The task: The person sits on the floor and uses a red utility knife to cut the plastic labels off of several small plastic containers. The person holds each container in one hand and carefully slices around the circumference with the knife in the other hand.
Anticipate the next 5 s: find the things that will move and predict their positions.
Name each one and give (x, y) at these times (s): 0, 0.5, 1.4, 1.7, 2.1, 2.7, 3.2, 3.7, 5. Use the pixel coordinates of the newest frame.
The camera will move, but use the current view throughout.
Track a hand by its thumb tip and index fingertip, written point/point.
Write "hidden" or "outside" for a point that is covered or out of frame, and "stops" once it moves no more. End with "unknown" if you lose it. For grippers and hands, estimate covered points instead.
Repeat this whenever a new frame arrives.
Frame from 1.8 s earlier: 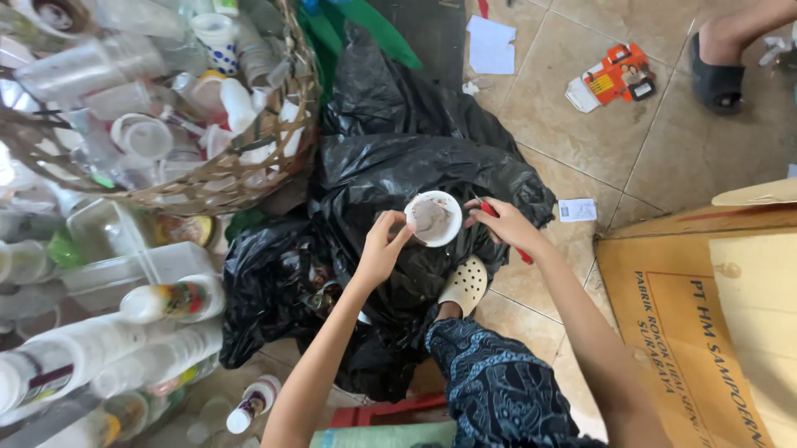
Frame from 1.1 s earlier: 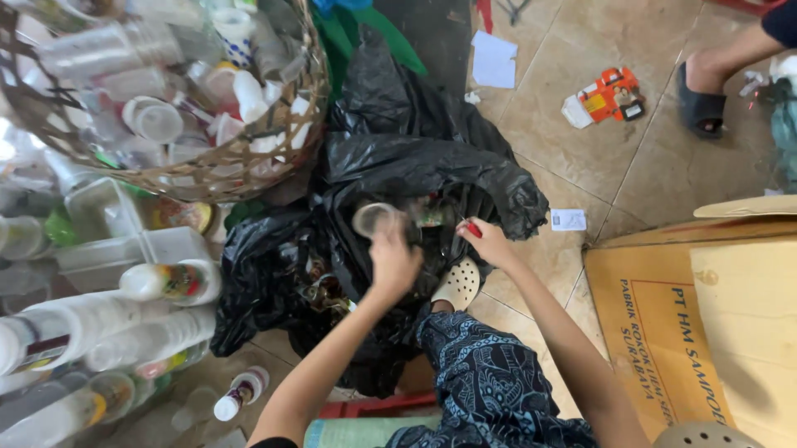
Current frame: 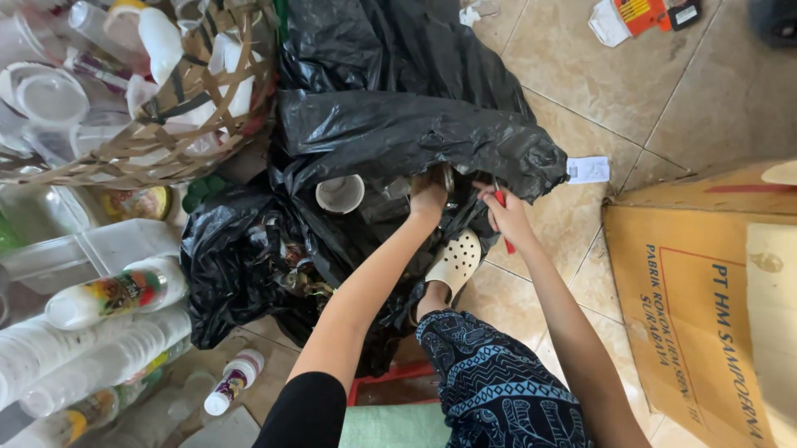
red utility knife: (502, 209) (510, 218) outside outside outside outside (413, 185) (400, 423) outside
green and orange labelled plastic cup: (426, 182) (433, 175) hidden hidden hidden outside hidden outside outside
yellow labelled plastic cup: hidden hidden outside outside outside outside (376, 255) hidden hidden
black plastic trash bag: (408, 132) (400, 148) stops
left hand: (440, 187)/(437, 179) (432, 201)/(430, 171) outside outside outside outside outside outside outside/(246, 397)
right hand: (487, 197)/(480, 196) (492, 202)/(483, 201) outside outside outside outside (395, 252)/(396, 173) (316, 436)/(294, 391) outside

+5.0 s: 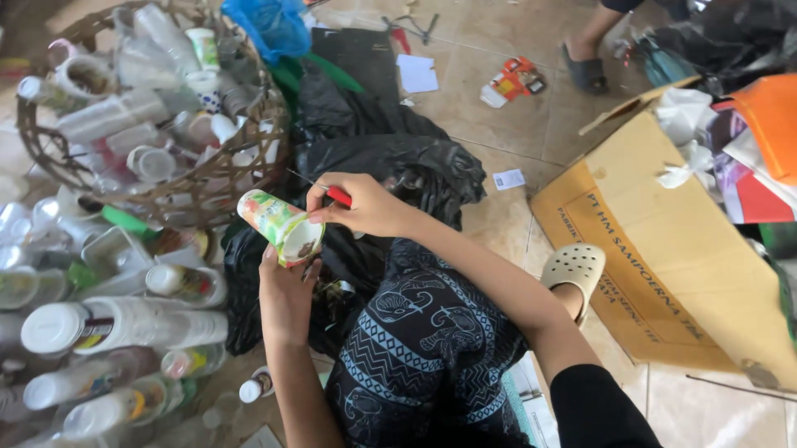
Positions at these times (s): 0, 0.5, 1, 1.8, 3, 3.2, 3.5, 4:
red utility knife: (336, 195) (352, 195) (341, 190) (332, 216) (331, 248) (327, 251) (320, 263) (324, 249)
green and orange labelled plastic cup: (280, 225) (284, 209) (274, 223) (229, 243) (218, 244) (207, 247) (197, 252) (165, 272)
left hand: (271, 249)/(280, 231) (274, 252)/(279, 231) (277, 263)/(263, 257) (259, 282)/(246, 284) (269, 288)/(257, 296) (262, 287)/(252, 295) (256, 290)/(244, 298) (198, 307)/(201, 314)
right hand: (313, 221)/(316, 210) (324, 216)/(329, 211) (319, 223)/(318, 216) (300, 240)/(298, 216) (299, 259)/(332, 252) (295, 264)/(330, 254) (292, 280)/(324, 268) (295, 265)/(329, 252)

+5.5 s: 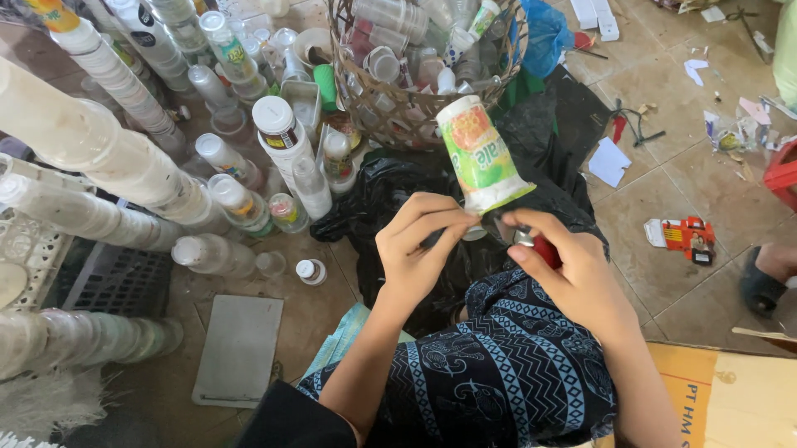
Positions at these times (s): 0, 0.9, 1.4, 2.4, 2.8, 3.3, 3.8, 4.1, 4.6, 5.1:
green and orange labelled plastic cup: (482, 154) (486, 183) (478, 183) (486, 190) (485, 184) (472, 183) (478, 187) (476, 184) (475, 179) (465, 161)
left hand: (470, 215)/(472, 214) (474, 218)/(482, 215) (465, 214)/(473, 209) (470, 218)/(471, 213) (468, 221)/(470, 220) (459, 218)/(463, 212) (467, 219)/(470, 213) (476, 207)/(479, 212) (481, 203)/(487, 214) (465, 201)/(486, 212)
right hand: (517, 250)/(510, 219) (522, 252)/(518, 211) (510, 249)/(508, 208) (509, 250)/(504, 209) (512, 250)/(507, 210) (500, 236)/(500, 188) (503, 229)/(513, 172) (508, 225)/(514, 168) (508, 222)/(527, 164) (503, 214)/(544, 158)

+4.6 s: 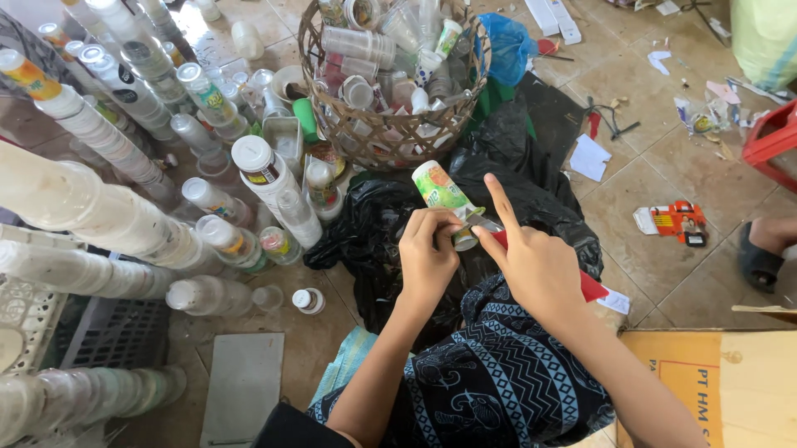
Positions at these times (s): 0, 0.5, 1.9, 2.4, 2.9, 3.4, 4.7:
red utility knife: (508, 241) (508, 238) (498, 258) (545, 215) (501, 236) (499, 237) (507, 250)
green and orange labelled plastic cup: (443, 194) (428, 179) (409, 228) (400, 231) (414, 231) (417, 230) (415, 221)
left hand: (453, 216)/(458, 226) (433, 217)/(453, 225) (433, 221)/(415, 209) (430, 225)/(397, 213) (449, 229)/(406, 205) (454, 225)/(414, 210) (443, 213)/(400, 192)
right hand: (481, 231)/(492, 174) (473, 224)/(502, 168) (466, 252)/(466, 207) (517, 199)/(538, 183) (473, 244)/(475, 226) (468, 243)/(470, 240) (475, 257)/(510, 256)

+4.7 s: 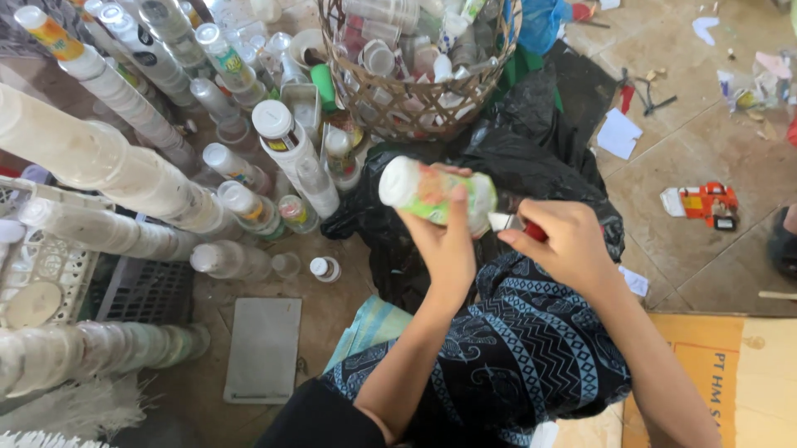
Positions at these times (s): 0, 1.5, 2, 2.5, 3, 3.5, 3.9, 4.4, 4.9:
red utility knife: (530, 228) (530, 232) (527, 236) (540, 243) (538, 236) (532, 237) (537, 238) (541, 244) (537, 245)
green and orange labelled plastic cup: (437, 195) (437, 203) (427, 211) (437, 225) (449, 229) (438, 211) (454, 216) (449, 210) (443, 222)
left hand: (467, 188)/(423, 164) (471, 179)/(424, 178) (465, 187)/(423, 185) (477, 200)/(418, 206) (495, 208)/(430, 214) (452, 192)/(424, 186) (474, 199)/(444, 190) (461, 206)/(440, 180) (471, 215)/(432, 190)

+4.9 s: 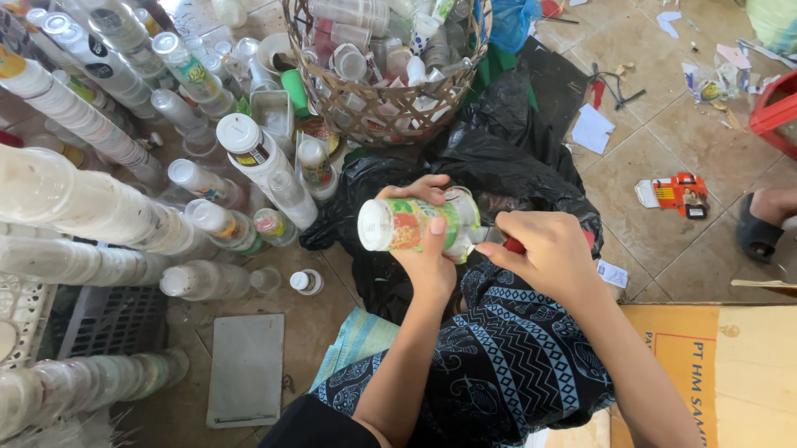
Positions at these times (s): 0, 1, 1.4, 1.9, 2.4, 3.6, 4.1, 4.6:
red utility knife: (513, 244) (524, 239) (518, 242) (520, 235) (521, 248) (528, 259) (519, 250) (521, 230)
green and orange labelled plastic cup: (416, 227) (427, 228) (417, 224) (438, 201) (433, 207) (404, 250) (425, 241) (430, 226)
left hand: (443, 219)/(403, 193) (456, 222)/(427, 196) (430, 227)/(412, 187) (447, 201)/(417, 169) (452, 191)/(413, 172) (434, 221)/(366, 224) (455, 215)/(391, 227) (451, 202)/(409, 204)
right hand: (478, 242)/(512, 244) (495, 238)/(521, 249) (489, 238)/(516, 251) (480, 237)/(519, 233) (486, 252)/(518, 239) (493, 265)/(528, 258) (482, 251)/(515, 247) (491, 233)/(506, 228)

